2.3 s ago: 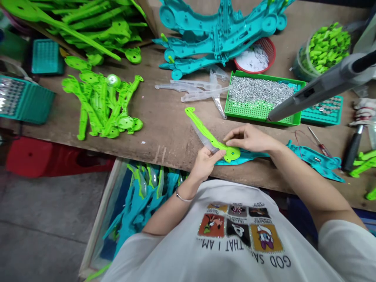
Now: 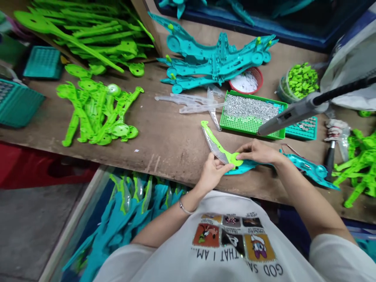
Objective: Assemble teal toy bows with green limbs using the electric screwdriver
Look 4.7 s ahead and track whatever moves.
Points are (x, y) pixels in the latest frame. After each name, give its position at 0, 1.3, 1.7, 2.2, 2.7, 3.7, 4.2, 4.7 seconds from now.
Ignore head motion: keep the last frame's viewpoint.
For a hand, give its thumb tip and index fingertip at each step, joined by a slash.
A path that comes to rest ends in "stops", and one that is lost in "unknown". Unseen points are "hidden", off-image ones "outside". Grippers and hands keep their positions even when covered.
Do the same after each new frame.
green limb with clear blade: (219, 147) (220, 142) stops
gray electric screwdriver: (291, 115) (271, 94) (268, 90) (252, 123) (256, 111) (265, 84) (222, 90) (252, 80)
left hand: (235, 166)/(224, 154) (235, 168)/(243, 159) stops
right hand: (236, 158)/(234, 156) (243, 97)/(246, 98) (240, 95)/(246, 93) (220, 132)/(223, 134) unknown

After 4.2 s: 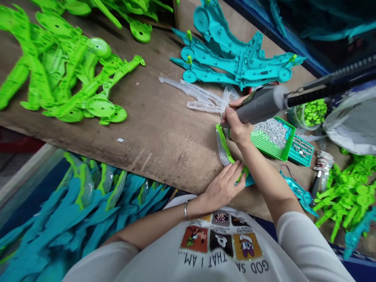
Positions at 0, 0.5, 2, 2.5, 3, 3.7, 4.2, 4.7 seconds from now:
teal toy bow body: (287, 183) (287, 183) (287, 183) (287, 183) (287, 183) (263, 182) (250, 179) (249, 177)
green limb with clear blade: (225, 147) (226, 148) (225, 149) (226, 147) (226, 146) (187, 139) (167, 139) (169, 126)
gray electric screwdriver: (258, 106) (302, 110) (324, 133) (306, 195) (316, 179) (332, 154) stops
left hand: (239, 182)/(244, 175) (238, 182)/(245, 175) (235, 182)/(244, 166) (235, 182)/(243, 168) (234, 180)/(241, 168) (212, 176)/(226, 162) (208, 176)/(222, 156) (262, 197)/(273, 182)
right hand: (226, 106)/(228, 107) (250, 108)/(251, 106) (281, 127)/(280, 121) (262, 184)/(266, 173) unknown

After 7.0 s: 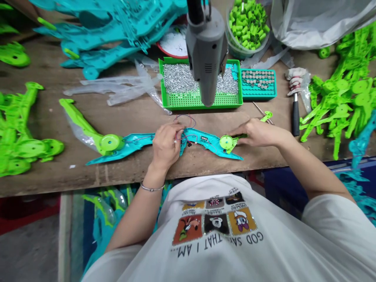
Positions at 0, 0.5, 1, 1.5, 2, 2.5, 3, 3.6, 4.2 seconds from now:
teal toy bow body: (183, 139) (170, 141) stops
green bow limb half: hidden (238, 141) (238, 141) (238, 141) (238, 141) (238, 141) (238, 138) (232, 137) (230, 139)
small red-handled screwdriver: (263, 113) (262, 110) (267, 110) (258, 89) (264, 89) stops
thin red and black wire: (187, 117) (181, 116) (178, 116) (174, 117) (183, 124) (196, 118) (202, 118) (195, 115) (195, 116)
left hand: (180, 133)/(185, 130) (177, 134)/(181, 131) (175, 134)/(179, 130) (176, 132)/(180, 125) (221, 124)/(225, 115) (229, 127)/(240, 115) (241, 161)/(237, 143) (234, 161)/(231, 144) (234, 164)/(233, 139)

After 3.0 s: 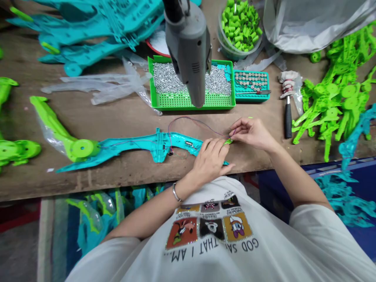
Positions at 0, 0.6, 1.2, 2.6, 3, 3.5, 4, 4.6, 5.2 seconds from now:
green bow limb half: (229, 141) (223, 140) (221, 142) (228, 139) (229, 137) (229, 136) stops
thin red and black wire: (194, 120) (186, 116) (187, 117) (184, 119) stops
left hand: (234, 163)/(230, 145) (227, 164)/(224, 146) (227, 166)/(226, 142) (222, 147)/(225, 141) (220, 149)/(225, 139) (222, 149)/(230, 139) (222, 148)/(228, 141) stops
right hand: (229, 139)/(232, 130) (224, 138)/(221, 133) (224, 135)/(218, 130) (233, 137)/(233, 138) (237, 136)/(236, 135) (238, 133)/(237, 133) (241, 132)/(239, 126) (242, 133)/(240, 128) (242, 128)/(241, 126)

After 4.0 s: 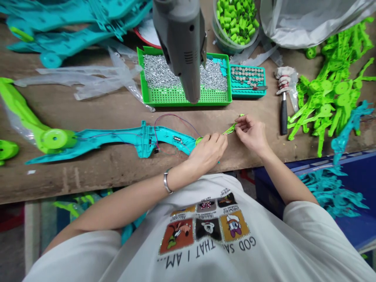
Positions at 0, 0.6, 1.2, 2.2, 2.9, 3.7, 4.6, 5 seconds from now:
green bow limb half: (227, 132) (227, 131) (227, 130) (227, 130) (227, 130) (222, 136) stops
thin red and black wire: (178, 117) (178, 117) (178, 117) (177, 117) (177, 117) (166, 114) (167, 118) (168, 120)
left hand: (218, 146)/(224, 139) (220, 145)/(224, 140) (220, 145)/(224, 141) (219, 145)/(223, 140) (219, 145)/(222, 143) (203, 139)/(211, 129) (213, 146)/(210, 148) (214, 136)/(211, 140)
right hand: (237, 129)/(235, 123) (238, 130)/(237, 125) (238, 125)/(237, 123) (236, 126)/(240, 120) (236, 134)/(234, 128) (226, 140)/(221, 133) (224, 139)/(219, 126) (225, 139)/(219, 126)

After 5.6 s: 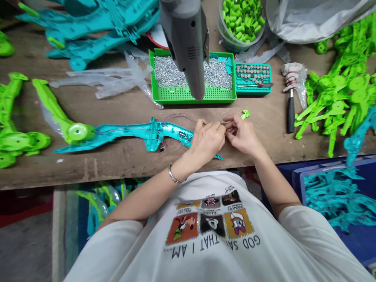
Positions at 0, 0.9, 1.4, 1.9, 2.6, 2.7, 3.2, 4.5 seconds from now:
thin red and black wire: (179, 115) (174, 115) (170, 118) (170, 121) (169, 123) (169, 123) hidden hidden
left hand: (221, 133)/(221, 135) (218, 140)/(218, 140) (210, 139)/(208, 144) (208, 137)/(208, 140) (207, 139)/(209, 139) (206, 142)/(208, 143) (195, 136)/(196, 139) (182, 135)/(187, 138)
right hand: (230, 135)/(223, 122) (223, 132)/(222, 124) (224, 132)/(222, 125) (225, 132)/(220, 129) (219, 143)/(211, 139) (217, 144)/(208, 140) (216, 143)/(206, 140) (206, 145)/(195, 139)

